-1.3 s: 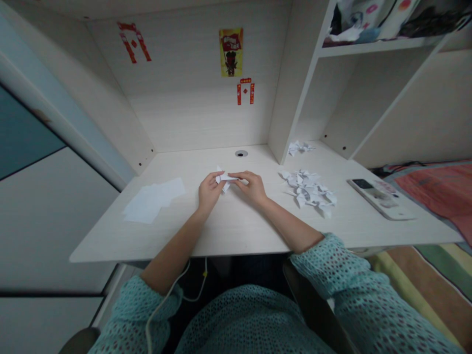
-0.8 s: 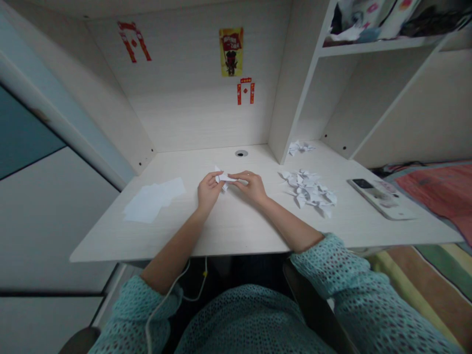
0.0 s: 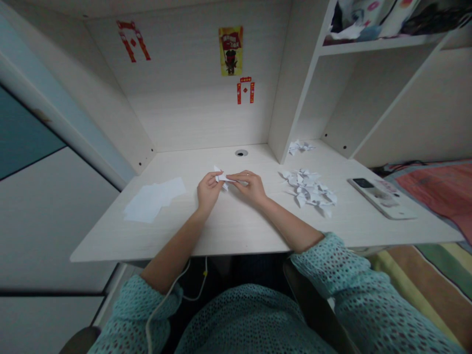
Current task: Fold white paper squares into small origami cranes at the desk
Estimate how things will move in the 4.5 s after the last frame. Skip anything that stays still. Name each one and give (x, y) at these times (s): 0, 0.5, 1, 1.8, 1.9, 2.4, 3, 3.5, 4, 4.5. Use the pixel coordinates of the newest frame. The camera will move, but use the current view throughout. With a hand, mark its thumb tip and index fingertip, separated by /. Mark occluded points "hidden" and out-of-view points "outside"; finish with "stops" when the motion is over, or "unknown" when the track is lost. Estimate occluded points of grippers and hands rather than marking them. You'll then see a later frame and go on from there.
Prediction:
partly folded white paper crane: (223, 178) (222, 178) (222, 178) (223, 175) (224, 175) (227, 175) (231, 178) (233, 177) (235, 176) (236, 175)
left hand: (226, 181)/(223, 174) (225, 180)/(222, 174) (225, 180)/(222, 172) (226, 182)/(221, 165) (226, 182)/(222, 165) (227, 181)/(225, 165) (231, 182)/(228, 166) (231, 185)/(229, 169) (231, 184)/(232, 178) (233, 185)/(234, 181)

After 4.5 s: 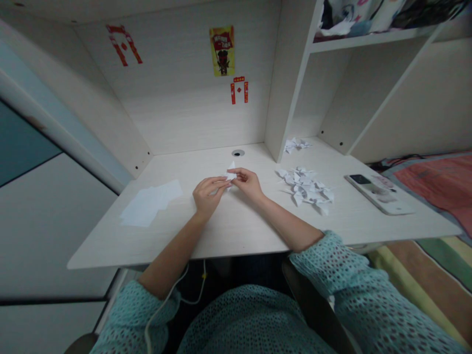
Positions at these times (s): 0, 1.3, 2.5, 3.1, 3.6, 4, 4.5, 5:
partly folded white paper crane: (232, 176) (227, 181) (225, 181) (224, 180) (224, 182) stops
left hand: (229, 187)/(230, 183) (226, 183)/(228, 180) (225, 182)/(226, 182) (220, 179)/(223, 181) (221, 180)/(222, 180) (227, 183)/(228, 186) stops

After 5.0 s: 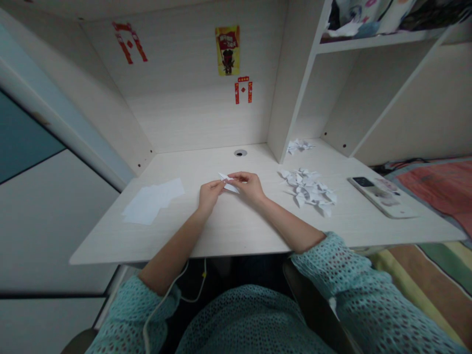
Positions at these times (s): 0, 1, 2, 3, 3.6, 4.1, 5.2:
partly folded white paper crane: (229, 183) (225, 182) (224, 185) (229, 177) (222, 175) (216, 176) (228, 173)
left hand: (228, 181)/(228, 182) (225, 178)/(225, 181) (202, 169)/(207, 172) (227, 172)/(229, 176) (219, 168)/(222, 174) (217, 169)/(219, 174) (231, 178)/(228, 167)
right hand: (228, 181)/(228, 177) (224, 185)/(226, 188) (223, 187)/(228, 194) (226, 181)/(226, 186) (225, 182)/(224, 187) (226, 185)/(227, 186) (235, 175)/(233, 169)

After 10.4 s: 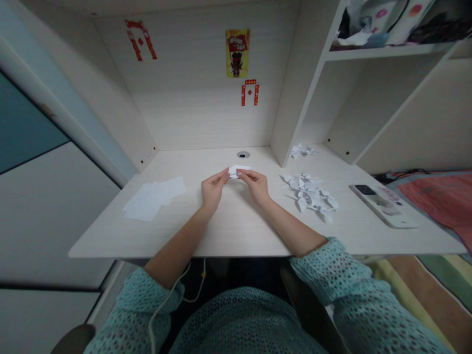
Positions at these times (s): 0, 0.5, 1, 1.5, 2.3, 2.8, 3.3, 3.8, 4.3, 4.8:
left hand: (229, 175)/(228, 169) (229, 174)/(226, 168) (227, 173)/(223, 166) (233, 177)/(233, 180) (234, 178)/(239, 178) (233, 177)/(238, 177) (235, 180)/(240, 178) (236, 179)/(236, 181) (229, 174)/(230, 177) (233, 179)/(219, 160)
right hand: (239, 175)/(237, 171) (239, 173)/(238, 171) (240, 174)/(240, 173) (239, 175)/(238, 174) (243, 173)/(242, 170) (240, 174)/(244, 167) (249, 170)/(254, 169) (242, 174)/(241, 170) (234, 180)/(233, 173) (236, 177)/(235, 171)

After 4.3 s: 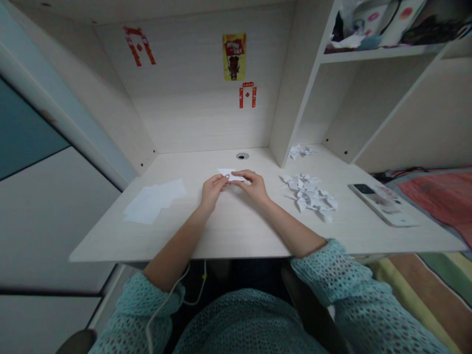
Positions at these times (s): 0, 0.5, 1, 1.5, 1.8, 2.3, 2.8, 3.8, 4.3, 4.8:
left hand: (228, 176)/(229, 179) (232, 180)/(218, 162) (231, 180)/(232, 178) (229, 179)/(230, 178) (228, 177)/(229, 177) stops

